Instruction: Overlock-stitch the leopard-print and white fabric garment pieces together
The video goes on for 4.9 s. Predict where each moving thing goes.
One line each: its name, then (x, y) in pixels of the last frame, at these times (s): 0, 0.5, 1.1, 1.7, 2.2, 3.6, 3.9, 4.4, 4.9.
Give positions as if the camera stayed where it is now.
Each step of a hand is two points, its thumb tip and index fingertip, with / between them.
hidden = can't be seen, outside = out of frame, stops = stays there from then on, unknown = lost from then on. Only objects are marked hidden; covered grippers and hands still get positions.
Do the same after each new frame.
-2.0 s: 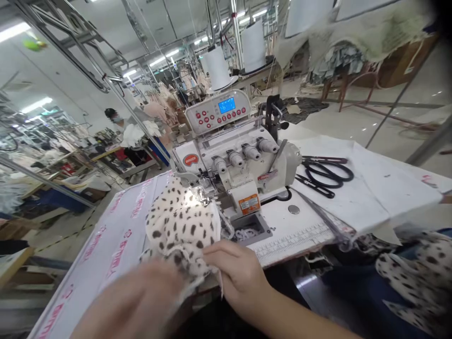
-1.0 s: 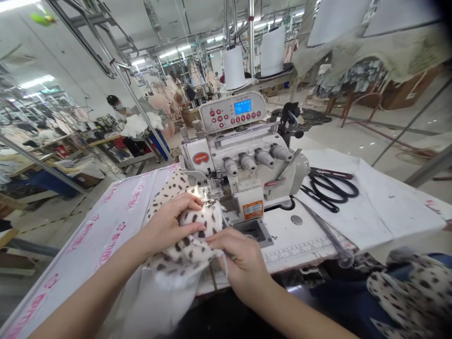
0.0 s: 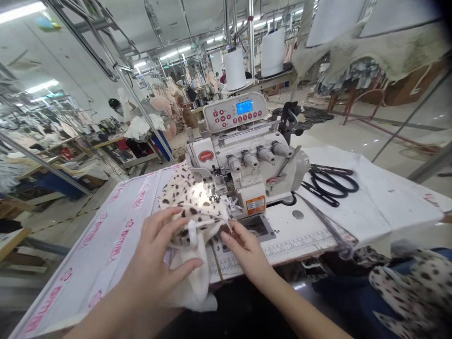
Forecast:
leopard-print and white fabric garment piece: (189, 221) (192, 209) (192, 205) (201, 207) (199, 203) (196, 207) (199, 224) (196, 230) (191, 210)
left hand: (192, 244)/(189, 218) (203, 237)/(202, 220) (214, 225)/(213, 223) (219, 230)/(222, 222) (221, 219)/(222, 214) (204, 235)/(211, 238) (185, 247)/(198, 235) (207, 273)/(220, 261) (210, 235)/(218, 213)
right hand: (224, 234)/(220, 226) (200, 253)/(207, 241) (187, 251)/(189, 232) (215, 251)/(218, 266) (219, 233)/(224, 247) (221, 236)/(221, 248) (221, 249)/(220, 254) (222, 254)/(215, 243) (229, 245)/(219, 250)

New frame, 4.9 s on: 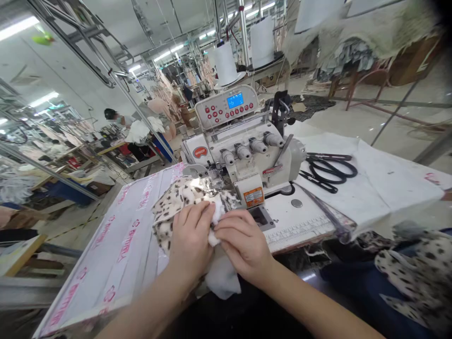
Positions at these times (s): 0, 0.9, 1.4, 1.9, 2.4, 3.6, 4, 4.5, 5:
leopard-print and white fabric garment piece: (187, 205) (187, 208) (180, 210) (181, 212) (202, 234) (208, 238) (177, 214) (190, 217) (190, 236)
left hand: (208, 227)/(214, 207) (213, 230)/(220, 212) (213, 214)/(219, 198) (210, 220)/(217, 209) (209, 210)/(217, 203) (214, 208)/(218, 200) (215, 209)/(218, 206) (218, 248)/(205, 227) (207, 301)/(221, 296)
right hand: (224, 235)/(215, 240) (222, 247)/(225, 255) (221, 232)/(225, 242) (223, 234)/(232, 244) (221, 225)/(231, 235) (219, 221)/(223, 231) (219, 224)/(226, 234) (226, 229)/(225, 214) (227, 236)/(222, 244)

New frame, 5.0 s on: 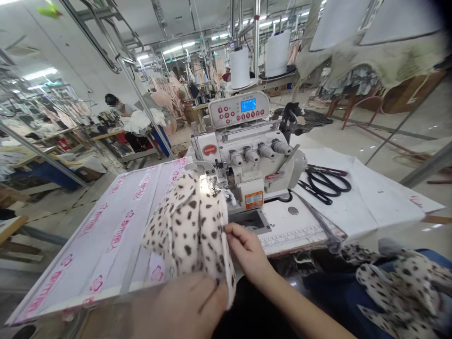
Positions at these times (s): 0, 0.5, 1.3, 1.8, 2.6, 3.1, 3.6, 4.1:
leopard-print and white fabric garment piece: (191, 231) (208, 242) (201, 227) (194, 219) (190, 235) (176, 235) (177, 237) (186, 268)
left hand: (205, 295)/(219, 291) (212, 220)/(218, 215) (200, 194)/(205, 195) (224, 313)/(211, 281) (196, 240)/(185, 215) (137, 191)/(151, 191) (158, 267)/(170, 270) outside
right hand: (227, 234)/(221, 241) (225, 228)/(237, 239) (223, 214)/(234, 228) (220, 265)/(221, 275) unknown

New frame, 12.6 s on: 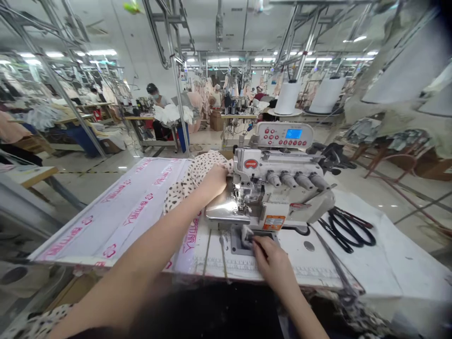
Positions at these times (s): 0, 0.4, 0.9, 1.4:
leopard-print and white fabric garment piece: hidden (183, 214) (181, 249) (153, 276)
right hand: (255, 244)/(249, 240) (244, 250)/(238, 248) (196, 302)/(189, 303) (172, 337)/outside

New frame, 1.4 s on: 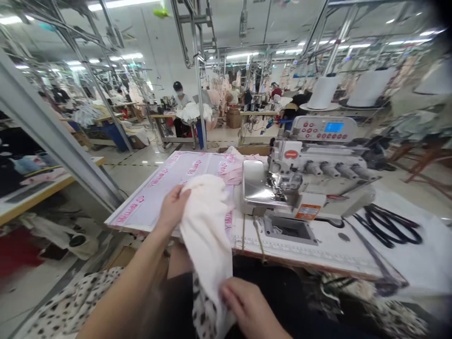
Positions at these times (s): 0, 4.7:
leopard-print and white fabric garment piece: (207, 240) (327, 311)
left hand: (190, 192)/(190, 189) outside
right hand: (226, 285)/(225, 300) (406, 269)/(382, 251)

